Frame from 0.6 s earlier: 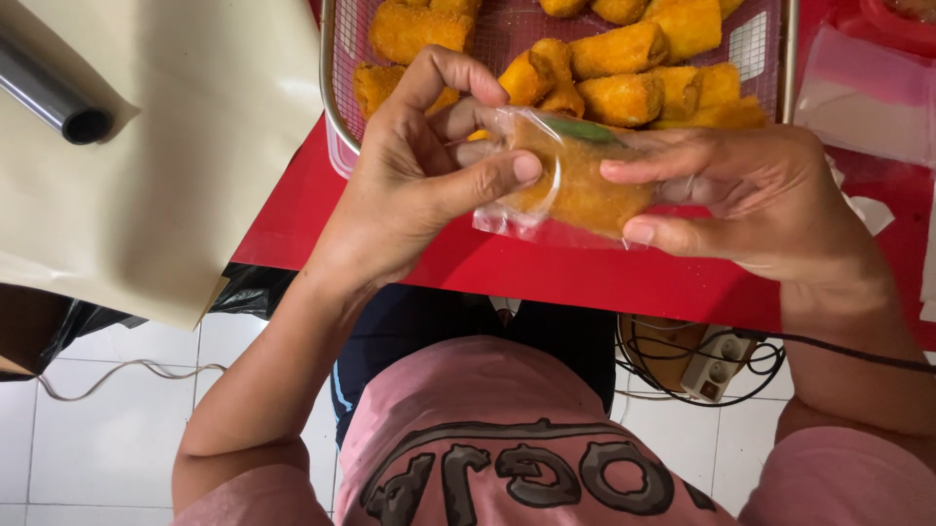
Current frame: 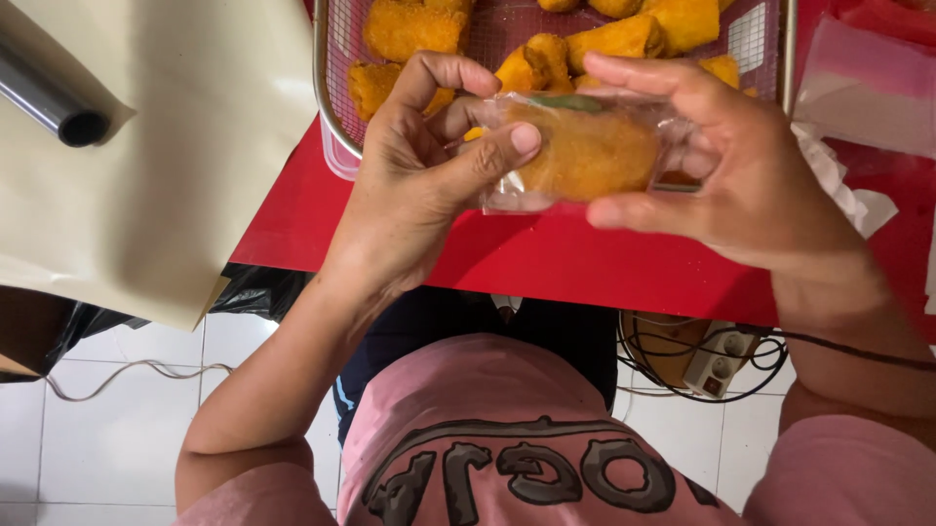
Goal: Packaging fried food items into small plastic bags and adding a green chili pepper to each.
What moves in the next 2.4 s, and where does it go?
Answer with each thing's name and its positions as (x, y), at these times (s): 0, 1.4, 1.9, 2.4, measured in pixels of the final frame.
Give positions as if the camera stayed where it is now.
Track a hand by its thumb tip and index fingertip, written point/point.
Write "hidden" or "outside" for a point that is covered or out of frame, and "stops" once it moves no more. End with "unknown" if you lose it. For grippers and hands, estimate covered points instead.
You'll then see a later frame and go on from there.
fried roll in a clear plastic bag with green chili: (578, 152) (586, 169) (577, 198) (616, 139)
left hand: (523, 143)/(490, 93) (551, 161)/(541, 127) (566, 191)/(559, 165) (487, 214)/(482, 167)
right hand: (603, 233)/(601, 69) (627, 200)/(617, 132) (606, 237)/(573, 143) (674, 166)/(635, 117)

